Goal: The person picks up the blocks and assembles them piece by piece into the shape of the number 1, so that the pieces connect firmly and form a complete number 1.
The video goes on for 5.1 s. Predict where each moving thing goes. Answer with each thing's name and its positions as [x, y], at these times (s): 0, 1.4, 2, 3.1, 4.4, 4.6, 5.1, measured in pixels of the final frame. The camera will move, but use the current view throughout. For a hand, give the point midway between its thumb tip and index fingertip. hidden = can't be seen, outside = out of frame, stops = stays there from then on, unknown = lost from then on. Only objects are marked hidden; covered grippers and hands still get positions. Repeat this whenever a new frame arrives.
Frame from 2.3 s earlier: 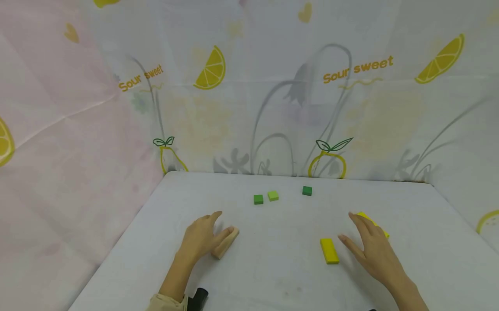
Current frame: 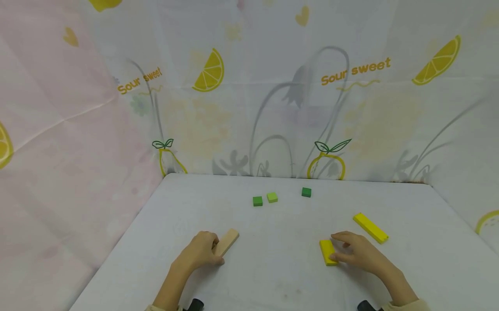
natural wood rectangular block: [225, 244] [231, 248] [243, 248] [260, 257] [273, 262] [275, 263] [278, 262]
short yellow block: [328, 252] [328, 252] [328, 252] [328, 251] [325, 248] [323, 247] [317, 246]
left hand: [216, 256] [217, 253] [229, 252] [245, 260] [259, 264] [260, 264] [264, 264]
right hand: [327, 249] [323, 255] [323, 255] [323, 255] [320, 251] [318, 250] [311, 247]

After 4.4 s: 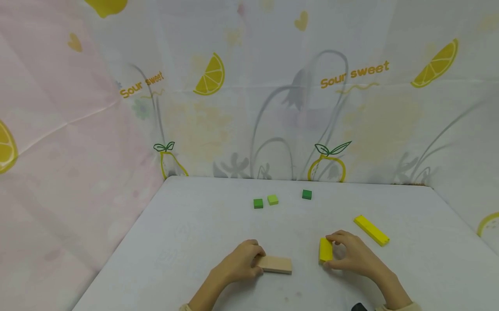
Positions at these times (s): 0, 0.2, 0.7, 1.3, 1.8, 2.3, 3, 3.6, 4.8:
natural wood rectangular block: [274, 264] [275, 265] [279, 264] [282, 265] [286, 265] stops
short yellow block: [325, 251] [324, 250] [317, 248] [306, 247] [302, 247] [298, 248] [293, 246] [291, 247] [289, 247]
left hand: [259, 266] [261, 267] [264, 267] [268, 266] [271, 267] [273, 267] stops
right hand: [320, 253] [319, 253] [312, 250] [301, 249] [296, 250] [293, 250] [288, 248] stops

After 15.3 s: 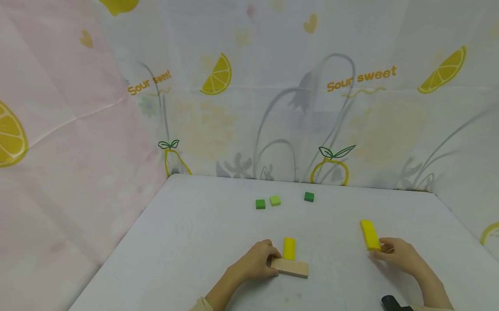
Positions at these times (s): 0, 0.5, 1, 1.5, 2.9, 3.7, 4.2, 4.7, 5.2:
long yellow block: [370, 235] [370, 235] [369, 235] [369, 234] [367, 234] [368, 234] [366, 234] [361, 232] [348, 230]
right hand: [373, 249] [371, 249] [369, 239] [367, 235] [367, 235] [367, 236] [366, 236] [360, 234] [347, 232]

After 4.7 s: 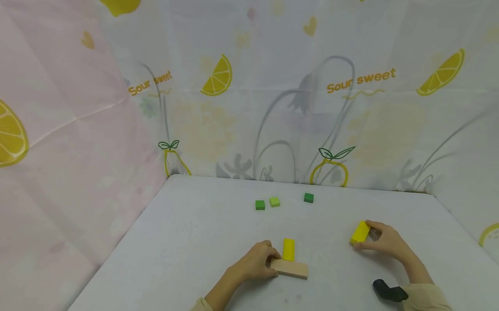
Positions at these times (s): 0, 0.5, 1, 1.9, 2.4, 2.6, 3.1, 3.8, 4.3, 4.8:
long yellow block: [360, 233] [348, 231] [337, 229] [323, 228] [317, 227] [315, 227] [311, 226] [305, 224] [302, 223] [296, 221]
right hand: [359, 235] [347, 233] [335, 231] [320, 230] [313, 228] [312, 227] [307, 227] [302, 225] [298, 223] [293, 221]

